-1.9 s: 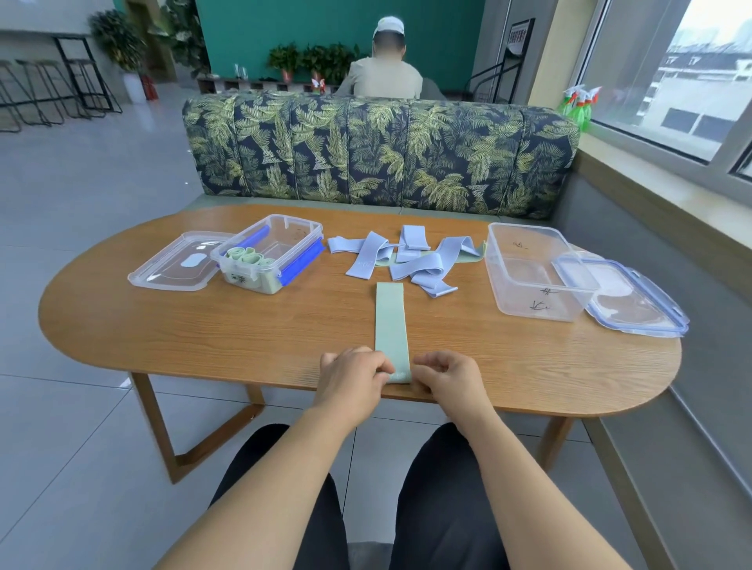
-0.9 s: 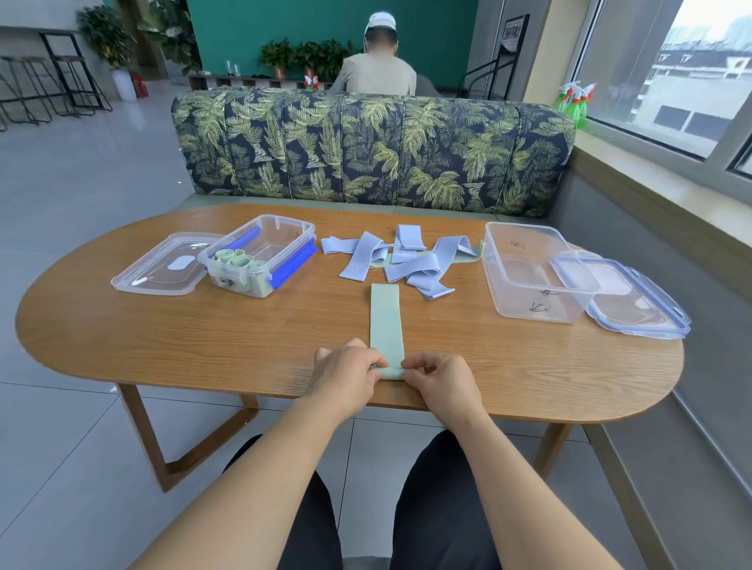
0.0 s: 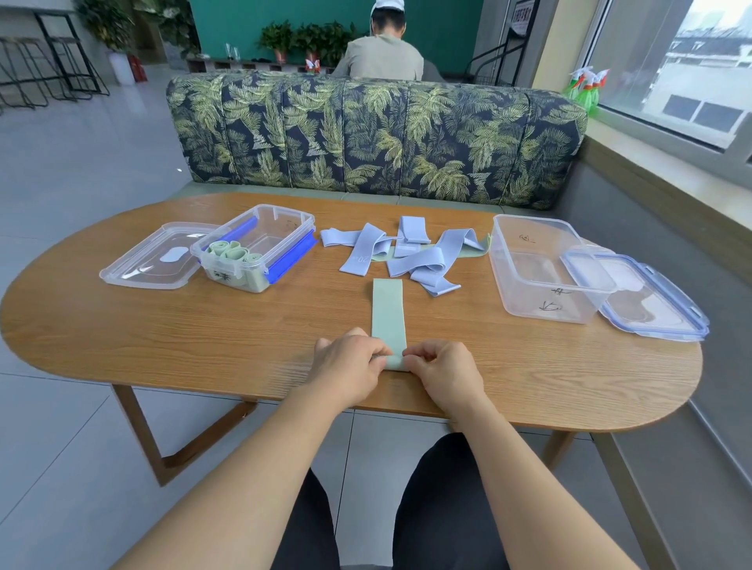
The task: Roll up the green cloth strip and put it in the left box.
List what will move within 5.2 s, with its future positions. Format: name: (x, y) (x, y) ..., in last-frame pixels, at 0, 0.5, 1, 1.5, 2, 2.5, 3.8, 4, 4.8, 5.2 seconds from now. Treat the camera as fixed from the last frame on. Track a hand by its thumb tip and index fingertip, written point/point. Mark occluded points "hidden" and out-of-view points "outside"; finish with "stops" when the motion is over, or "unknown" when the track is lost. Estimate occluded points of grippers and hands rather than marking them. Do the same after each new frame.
green cloth strip: (389, 326) (389, 323) (389, 321) (388, 318) (388, 327) (387, 322) (386, 314) (387, 312) (386, 308) (386, 306)
left hand: (383, 350)/(390, 347) (381, 350)/(384, 347) (386, 358)/(387, 340) (383, 346)/(384, 334) (382, 357)/(383, 347) (382, 348)/(381, 347) (378, 337)/(382, 325) (377, 331)/(381, 323) (377, 321)/(380, 314) (375, 321)/(376, 309)
right hand: (405, 354)/(400, 354) (404, 348)/(402, 355) (407, 341)/(410, 358) (403, 348)/(403, 342) (400, 360)/(400, 357) (399, 353)/(403, 344) (402, 329)/(401, 336) (400, 331)/(402, 325) (401, 319)/(401, 312) (401, 311)/(398, 314)

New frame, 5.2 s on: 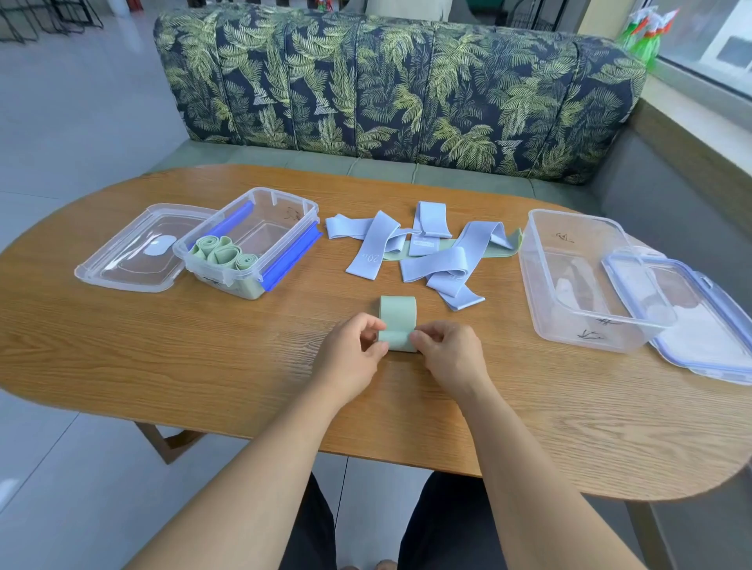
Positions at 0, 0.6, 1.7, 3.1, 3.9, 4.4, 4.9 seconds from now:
green cloth strip: (397, 324) (398, 317) (398, 306) (384, 298) (246, 218) (261, 240) (256, 252)
left hand: (384, 342)/(386, 329) (389, 321)/(383, 314) (387, 308)/(380, 307) (384, 296)/(378, 293) (218, 231)/(218, 223) (263, 254)/(249, 251) (251, 263)/(253, 255)
right hand: (415, 332)/(411, 334) (410, 322)/(413, 328) (413, 303)/(419, 323) (398, 288)/(397, 280) (267, 214)/(258, 202) (274, 233)/(256, 230) (272, 243)/(252, 240)

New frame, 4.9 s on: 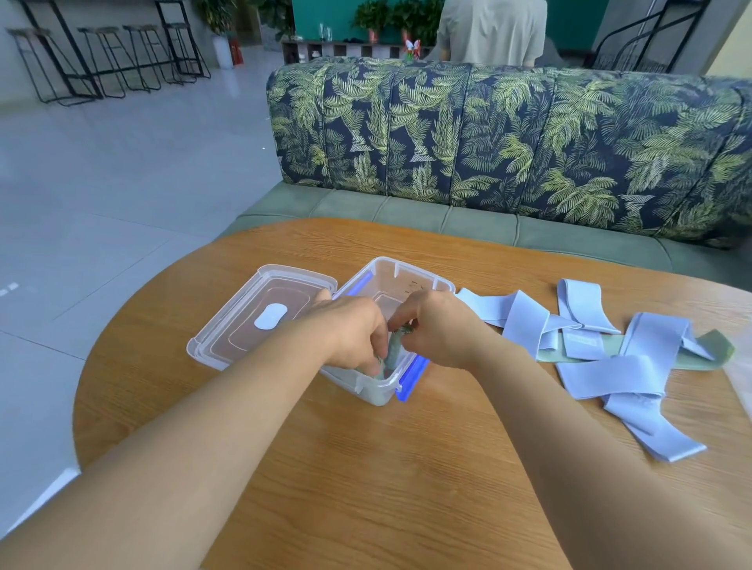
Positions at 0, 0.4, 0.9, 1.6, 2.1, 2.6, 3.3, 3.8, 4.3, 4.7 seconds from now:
green cloth strip: (394, 350) (385, 364) (381, 368) (388, 366) (386, 365) (385, 366) (388, 360) stops
left hand: (386, 364)/(386, 349) (377, 366)/(390, 356) (367, 358)/(381, 337) (367, 355)/(379, 327) (364, 357)/(385, 346) (377, 343)/(379, 345) (368, 345)/(380, 351) (426, 309)/(437, 320) (519, 450)/(494, 378) (515, 450)/(491, 375)
right hand: (409, 337)/(384, 328) (392, 350)/(384, 346) (389, 364)/(383, 347) (371, 363)/(396, 343) (388, 352)/(401, 350) (391, 349)/(403, 345) (410, 318)/(404, 320) (486, 300)/(474, 303) (649, 378)/(630, 380) (678, 376)/(677, 369)

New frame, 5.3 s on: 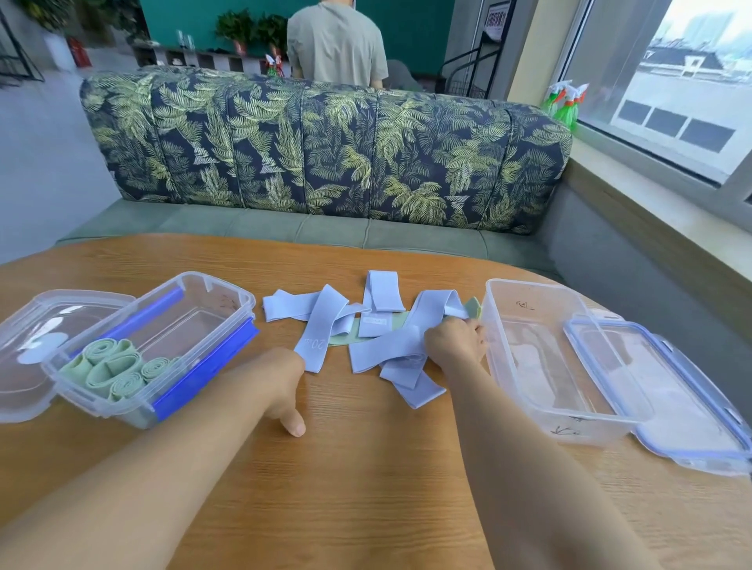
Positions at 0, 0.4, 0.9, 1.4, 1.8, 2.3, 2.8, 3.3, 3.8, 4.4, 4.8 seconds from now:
green cloth strip: (452, 316) (453, 316) (397, 292) (363, 279) (375, 263) (350, 375) (350, 379) (378, 292) (382, 305) (370, 374) (374, 434)
pile of light blue cloth strips: (375, 330) (375, 330) (359, 323) (331, 338) (334, 352) stops
left hand: (303, 434)/(289, 388) (303, 433)/(286, 389) (302, 433)/(294, 378) (326, 402)/(297, 346) (345, 366)/(328, 323) (332, 360)/(341, 364) (346, 388)/(356, 378) (328, 334)/(333, 353) (327, 228)/(395, 282) (332, 370)/(361, 430) (367, 513)/(364, 511)
right hand: (444, 336)/(453, 330) (438, 336)/(450, 326) (410, 270)/(399, 261) (399, 242)/(380, 233) (420, 189)/(396, 177) (334, 455)/(297, 433) (367, 378)/(367, 358) (420, 216)/(419, 221) (418, 200)/(413, 202) (390, 417)/(381, 414) (381, 534)/(373, 532)

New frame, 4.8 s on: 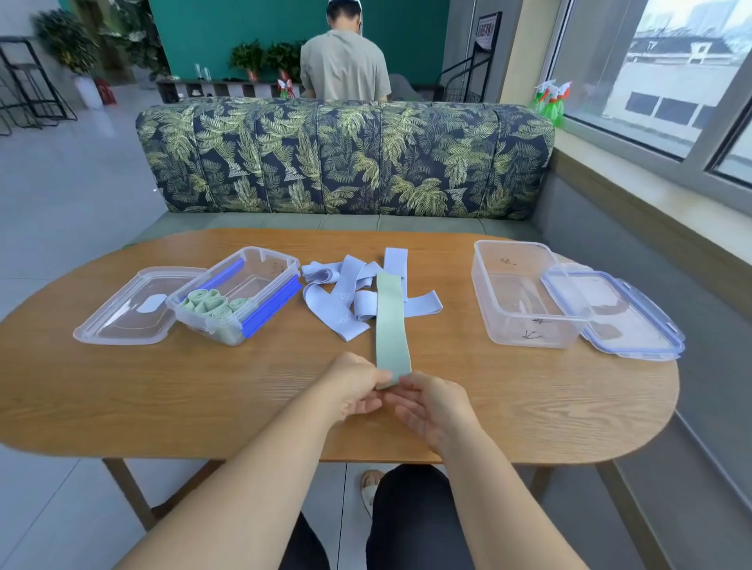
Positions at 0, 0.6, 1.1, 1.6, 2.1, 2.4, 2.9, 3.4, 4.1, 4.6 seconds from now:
green cloth strip: (391, 328) (402, 357) stops
left hand: (390, 377)/(388, 379) (384, 417)/(374, 389) (392, 417)/(400, 409) (400, 432)/(398, 426) (406, 429)/(400, 437) (405, 427)/(402, 431) (403, 429)/(400, 429) (414, 421)/(415, 424) (412, 417)/(412, 425) (414, 416)/(407, 426)
right hand: (399, 383)/(394, 384) (427, 431)/(432, 438) (427, 418)/(420, 411) (414, 431)/(410, 425) (422, 431)/(424, 440) (423, 430)/(445, 434) (423, 432)/(438, 435) (426, 431)/(437, 432) (422, 427)/(421, 431) (424, 427)/(429, 432)

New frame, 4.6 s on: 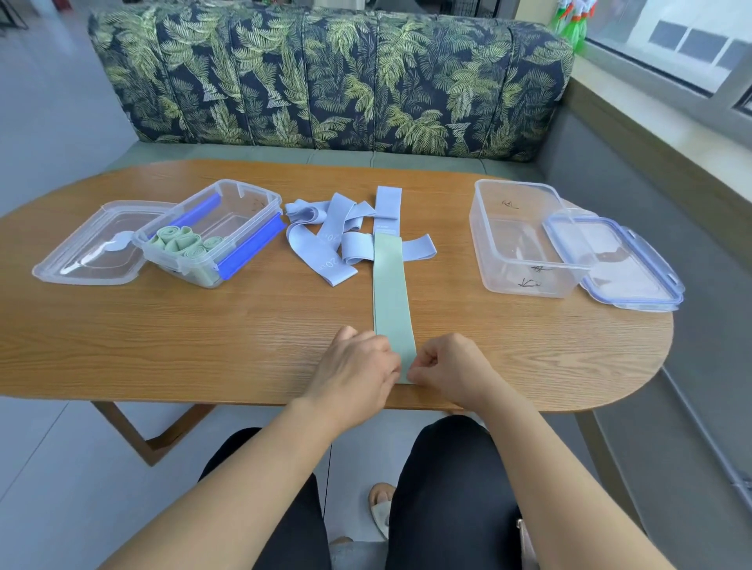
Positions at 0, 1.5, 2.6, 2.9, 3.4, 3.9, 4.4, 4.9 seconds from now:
green cloth strip: (392, 307) (391, 305) (391, 306) (400, 292) (392, 309) (391, 301) stops
left hand: (401, 364)/(393, 373) (384, 319)/(385, 286) (388, 232)/(393, 234) (399, 216)/(407, 211) (383, 232)/(396, 225) (403, 335)/(403, 310) (397, 333)/(394, 318) (395, 333)/(393, 321)
right hand: (411, 375)/(415, 379) (404, 369)/(392, 373) (400, 361)/(389, 364) (400, 360)/(387, 364) (403, 354)/(387, 363) (400, 353)/(387, 359) (405, 353)/(388, 357) (406, 356)/(391, 357)

